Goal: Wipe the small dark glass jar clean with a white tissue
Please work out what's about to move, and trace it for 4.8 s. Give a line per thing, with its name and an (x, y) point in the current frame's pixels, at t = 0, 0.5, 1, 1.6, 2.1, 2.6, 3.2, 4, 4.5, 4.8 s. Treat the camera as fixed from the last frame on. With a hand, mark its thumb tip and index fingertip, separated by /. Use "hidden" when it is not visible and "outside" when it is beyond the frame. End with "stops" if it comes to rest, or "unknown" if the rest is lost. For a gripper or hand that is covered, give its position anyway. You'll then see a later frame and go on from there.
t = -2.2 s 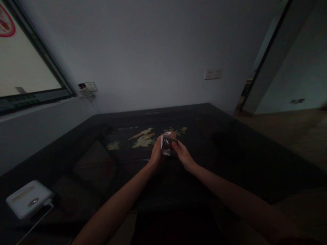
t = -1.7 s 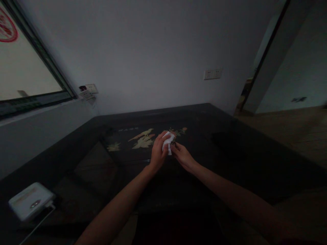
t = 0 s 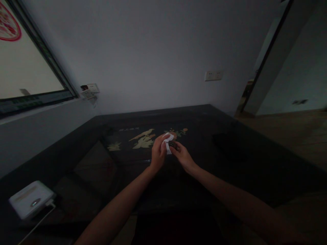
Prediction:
left hand: (164, 142)/(169, 137) (159, 138)/(166, 137) (165, 141)/(170, 137) (166, 143)/(170, 137) (159, 138)/(165, 137) (169, 145)/(172, 138) (158, 138)/(166, 137) (161, 139)/(166, 134) (162, 141)/(167, 136) (167, 144)/(172, 138)

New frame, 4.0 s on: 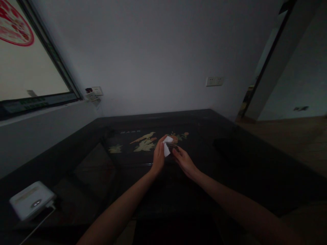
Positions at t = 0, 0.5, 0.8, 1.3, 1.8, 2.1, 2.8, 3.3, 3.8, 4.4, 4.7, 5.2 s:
white tissue: (167, 144) (167, 146) (171, 148) (164, 146) (170, 148) (164, 145) (172, 149) (164, 146) (172, 149) (164, 146) (171, 149) (164, 147)
left hand: (163, 143)/(167, 137) (164, 144)/(169, 139) (168, 148)/(174, 142) (162, 141)/(167, 140) (168, 147)/(173, 143) (163, 142)/(169, 141) (170, 147)/(174, 144) (162, 141)/(168, 142) (170, 147)/(175, 144) (163, 142)/(168, 143) (170, 147)/(174, 144) (163, 142)/(168, 143)

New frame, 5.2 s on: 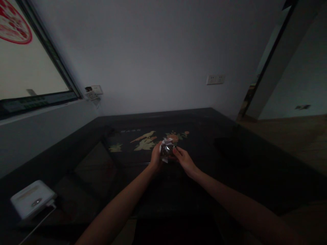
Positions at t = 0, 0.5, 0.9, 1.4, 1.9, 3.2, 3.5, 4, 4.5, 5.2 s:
small dark glass jar: (168, 150) (175, 149) (172, 147) (173, 148) (175, 150) (172, 148) (173, 148) (174, 148) (175, 147) (177, 150)
white tissue: (165, 146) (171, 146) (168, 146) (169, 146) (171, 148) (166, 145) (169, 145) (170, 146) (170, 145) (173, 146)
left hand: (163, 141)/(169, 142) (169, 145)/(174, 142) (166, 142)/(171, 142) (168, 143)/(172, 143) (171, 146)/(175, 143) (162, 141)/(167, 137) (168, 145)/(169, 138) (168, 144)/(171, 139) (174, 149)/(173, 139) (173, 148)/(173, 139)
right hand: (173, 149)/(168, 148) (172, 149)/(169, 146) (172, 149)/(169, 146) (171, 151)/(170, 145) (173, 149)/(170, 146) (178, 144)/(172, 146) (176, 145)/(172, 146) (175, 146)/(174, 147) (175, 146)/(175, 150) (175, 147)/(176, 149)

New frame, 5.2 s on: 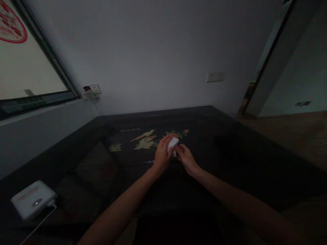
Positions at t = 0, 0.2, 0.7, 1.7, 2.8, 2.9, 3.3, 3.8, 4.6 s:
small dark glass jar: (177, 148) (177, 149) (170, 146) (168, 148) (168, 148) (169, 149) (173, 149) (167, 149) (169, 147)
white tissue: (173, 144) (174, 143) (165, 142) (165, 143) (164, 145) (165, 145) (169, 148) (167, 146) (165, 150)
left hand: (173, 147)/(173, 138) (174, 146)/(175, 138) (159, 138)/(171, 137) stops
right hand: (175, 145)/(176, 148) (175, 146)/(175, 147) (176, 144)/(175, 146) (175, 146)/(175, 147) (175, 146)/(174, 147) (174, 146)/(174, 147) (172, 148)/(174, 147) (173, 147)/(172, 145) (171, 147)/(172, 141)

